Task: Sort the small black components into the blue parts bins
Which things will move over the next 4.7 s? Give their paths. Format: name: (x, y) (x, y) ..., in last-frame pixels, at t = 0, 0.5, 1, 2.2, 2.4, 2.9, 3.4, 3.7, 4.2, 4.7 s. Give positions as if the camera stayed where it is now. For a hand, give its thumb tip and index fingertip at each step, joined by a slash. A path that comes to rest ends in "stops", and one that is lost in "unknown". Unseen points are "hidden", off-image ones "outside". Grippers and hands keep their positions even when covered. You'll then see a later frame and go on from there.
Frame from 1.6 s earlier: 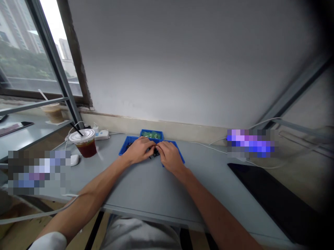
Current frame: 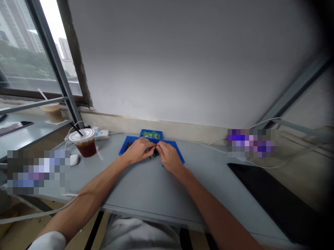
left hand: (155, 148)/(155, 151) (155, 149)/(155, 152) (154, 147)/(155, 150) (154, 147)/(155, 149) (154, 148)/(155, 150) (155, 148)/(155, 150) (156, 150)/(154, 153) (150, 142)/(151, 144) (142, 141)/(143, 140) (146, 146)/(145, 149)

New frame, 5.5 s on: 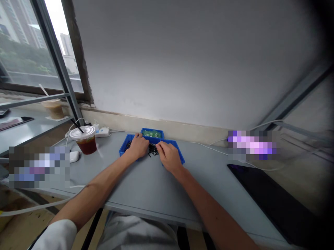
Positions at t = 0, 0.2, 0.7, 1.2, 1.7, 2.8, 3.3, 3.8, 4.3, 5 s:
left hand: (146, 147)/(145, 148) (146, 148)/(145, 149) (153, 145)/(153, 144) (158, 147)/(157, 147) (157, 145)/(157, 144) (156, 146)/(157, 148) stops
right hand: (157, 145)/(158, 151) (157, 145)/(158, 151) (158, 147)/(157, 147) (157, 147)/(156, 147) (160, 145)/(158, 145) (159, 144)/(157, 148) (160, 143)/(157, 145) (160, 144)/(157, 146) (159, 144)/(160, 151) (159, 144)/(157, 148)

